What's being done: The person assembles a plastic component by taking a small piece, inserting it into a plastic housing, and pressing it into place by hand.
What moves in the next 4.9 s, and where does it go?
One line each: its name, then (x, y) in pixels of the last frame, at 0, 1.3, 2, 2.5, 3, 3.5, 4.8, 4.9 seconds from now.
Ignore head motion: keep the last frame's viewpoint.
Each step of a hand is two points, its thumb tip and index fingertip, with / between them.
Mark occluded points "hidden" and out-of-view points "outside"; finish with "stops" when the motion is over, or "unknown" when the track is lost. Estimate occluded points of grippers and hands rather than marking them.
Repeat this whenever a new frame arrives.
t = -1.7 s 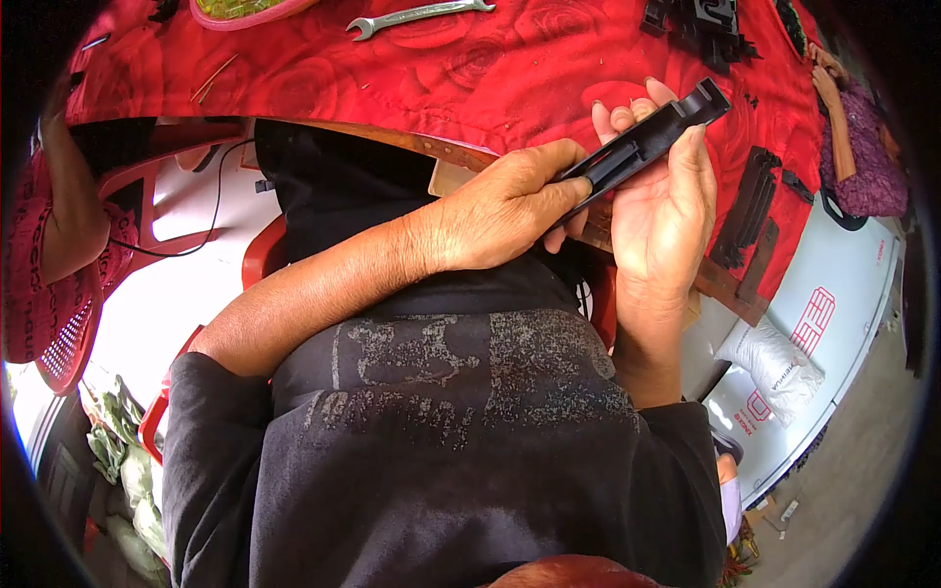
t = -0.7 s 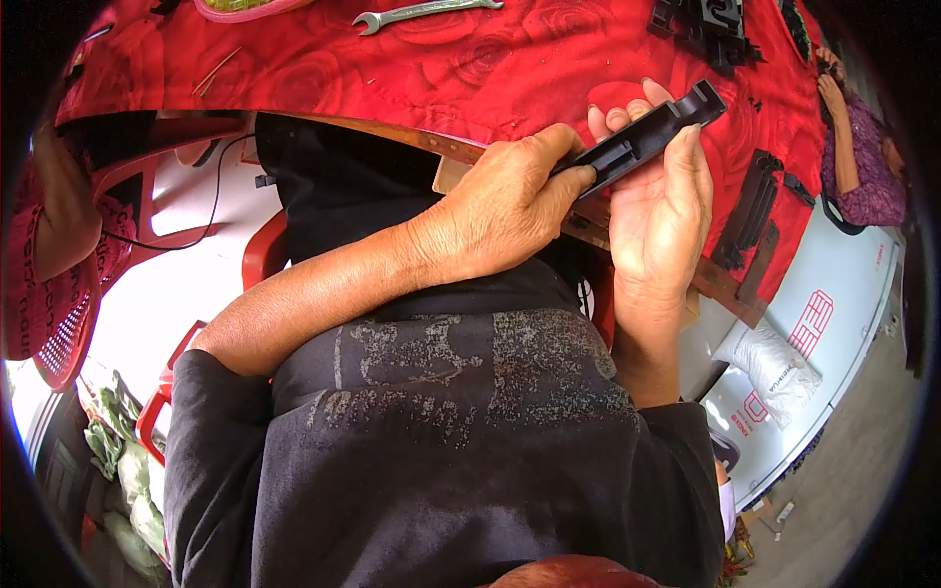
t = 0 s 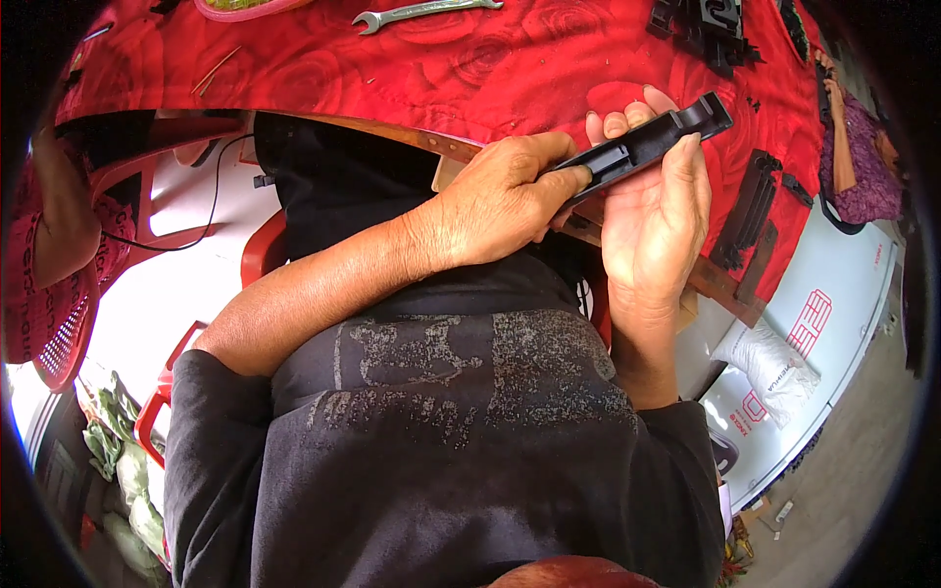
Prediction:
long black plastic housing: (629, 154) (619, 157) (609, 153) (620, 161) (638, 172) stops
left hand: (585, 175)/(566, 196) (614, 165)/(581, 214) (602, 156)/(564, 219) (612, 169)/(571, 225) (611, 193)/(601, 184) (599, 194)/(591, 178) (631, 180)/(594, 235) (631, 180)/(589, 238)
right hand: (702, 141)/(651, 91) (694, 148)/(640, 87) (673, 136)/(630, 106) (690, 158)/(641, 115) (720, 163)/(668, 113) (718, 158)/(660, 118) stops

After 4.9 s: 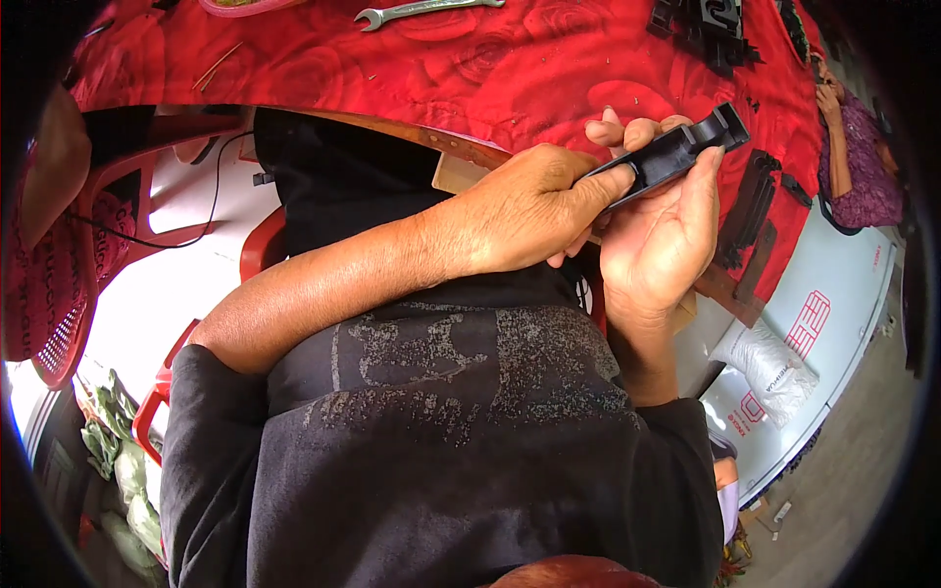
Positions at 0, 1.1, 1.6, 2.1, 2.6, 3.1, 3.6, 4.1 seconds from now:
long black plastic housing: (635, 172) (636, 185) (637, 191) (623, 173) (636, 177) (639, 181) stops
left hand: (631, 177)/(589, 235) (627, 195)/(609, 232) (622, 204)/(610, 229) (616, 173)/(619, 197) (616, 197)/(616, 193) (614, 204)/(599, 184) (619, 193)/(592, 225) (635, 201)/(578, 263)
right hand: (723, 159)/(662, 122) (718, 175)/(655, 119) (717, 180)/(653, 129) (697, 147)/(637, 112) (715, 149)/(654, 121) (716, 153)/(656, 124) (719, 158)/(662, 124) (728, 165)/(664, 123)

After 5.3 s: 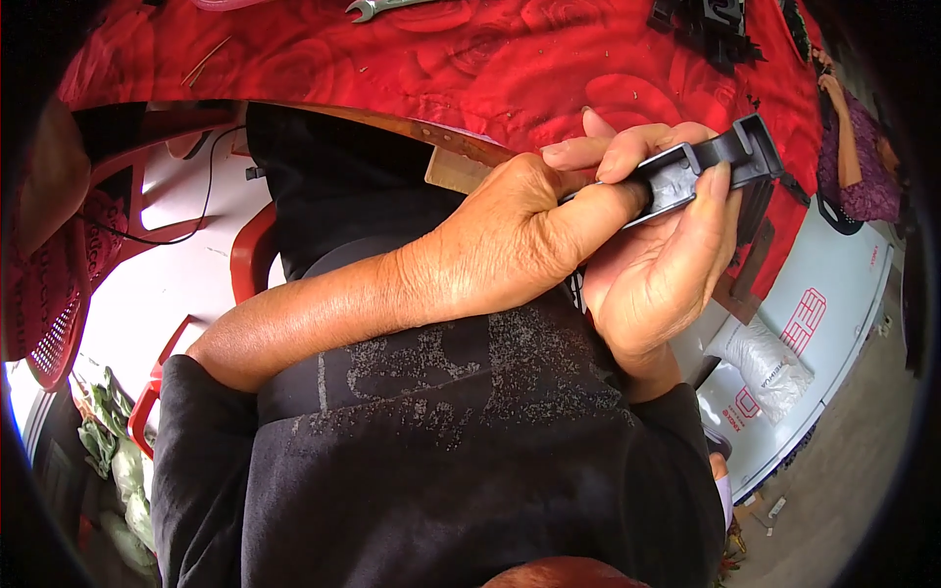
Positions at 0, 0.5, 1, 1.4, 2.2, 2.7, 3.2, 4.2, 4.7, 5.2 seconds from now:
long black plastic housing: (644, 191) (642, 184) (625, 165) (615, 156) (641, 173) (646, 176) (596, 199) (651, 178) (653, 203) (654, 203)
left hand: (633, 200)/(642, 193) (637, 196)/(676, 167) (611, 170)/(635, 184) (604, 158)/(583, 216) (617, 191)/(584, 223) (576, 139)/(567, 132) (578, 120)/(575, 93) (558, 146)/(555, 154) (604, 221)/(605, 215) (620, 224)/(599, 222)
right hand: (724, 174)/(657, 116) (721, 165)/(656, 116) (700, 144)/(644, 106) (679, 129)/(624, 103) (722, 145)/(664, 110) (733, 111)/(657, 78) (617, 89)/(543, 112) (796, 225)/(736, 148) (787, 191)/(733, 166) (790, 187)/(730, 162)

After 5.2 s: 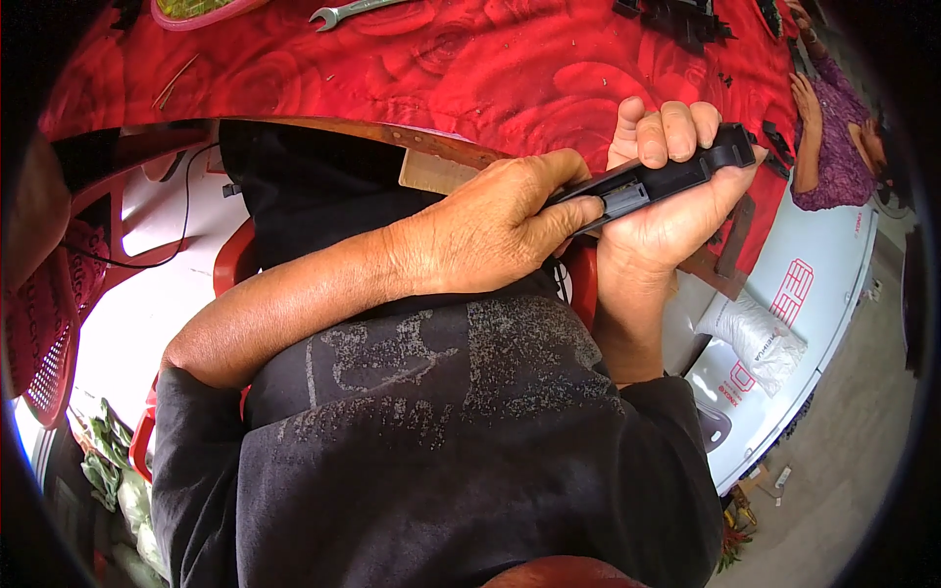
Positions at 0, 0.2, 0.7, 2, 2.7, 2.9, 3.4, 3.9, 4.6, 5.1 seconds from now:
long black plastic housing: (632, 188) (630, 188) (635, 197) (628, 191) (615, 194) (608, 198) (604, 220) (595, 237) (621, 208) (619, 223)
left hand: (600, 212)/(578, 212) (597, 210)/(575, 215) (600, 217)/(578, 220) (611, 213)/(569, 216) (607, 208)/(579, 229) (597, 212)/(592, 232) (596, 223)/(581, 258) (571, 253)/(585, 242) (586, 235)/(573, 218) (578, 239)/(572, 214)
right hand: (769, 163)/(707, 142) (769, 163)/(700, 144) (772, 170)/(698, 146) (778, 181)/(672, 132) (771, 169)/(660, 124) (767, 160)/(648, 132) (785, 183)/(651, 143) (789, 216)/(641, 161) (778, 172)/(680, 147) (803, 210)/(701, 160)

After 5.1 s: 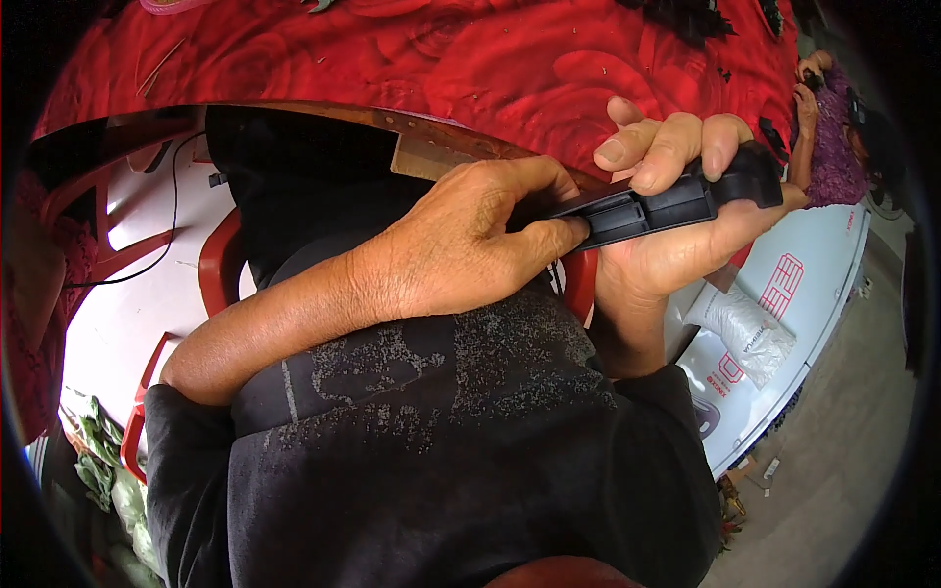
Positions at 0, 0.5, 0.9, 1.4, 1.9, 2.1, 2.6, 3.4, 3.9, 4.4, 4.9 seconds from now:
long black plastic housing: (620, 216) (624, 194) (622, 180) (615, 180) (614, 170) (621, 162) (615, 186) (628, 215) (634, 197) (702, 185) (704, 166)
left hand: (577, 231)/(571, 205) (574, 225)/(569, 194) (593, 205)/(630, 171) (584, 199)/(616, 168) (588, 191)/(606, 167) (568, 202)/(609, 166) (579, 192)/(576, 144) (593, 221)/(606, 238) (605, 214)/(592, 231) (580, 254)/(573, 187) (558, 251)/(551, 221)
right hand: (806, 211)/(708, 156) (785, 179)/(694, 133) (749, 124)/(675, 120) (740, 106)/(662, 116) (728, 99)/(646, 110) (730, 101)/(642, 111) (752, 123)/(668, 123) (803, 205)/(665, 165) (766, 167)/(655, 133) (734, 131)/(715, 136) (682, 120)/(719, 116)

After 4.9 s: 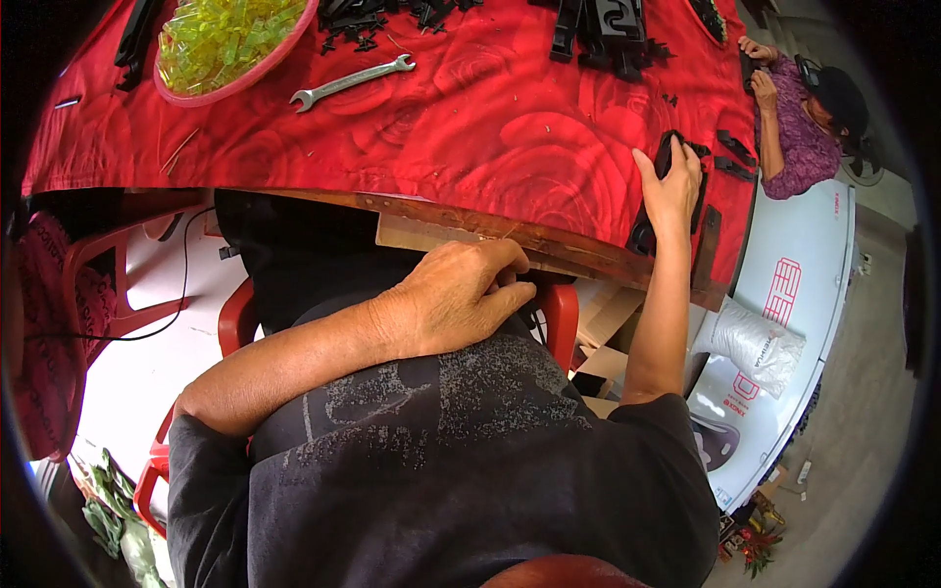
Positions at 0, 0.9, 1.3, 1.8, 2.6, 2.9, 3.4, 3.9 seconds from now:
long black plastic housing: hidden outside outside (550, 86) (504, 102) stops
left hand: (524, 295)/(517, 271) (520, 296)/(511, 283) (518, 292)/(510, 279) (442, 92)/(437, 85) outside outside (510, 93)/(502, 79) (505, 49)/(497, 50)
right hand: (639, 152)/(674, 139) (572, 31)/(599, 14) (546, 30)/(586, 2) (517, 113)/(531, 82) (518, 106)/(492, 101) (523, 104)/(490, 100) (522, 110)/(489, 99) (512, 107)/(486, 92)

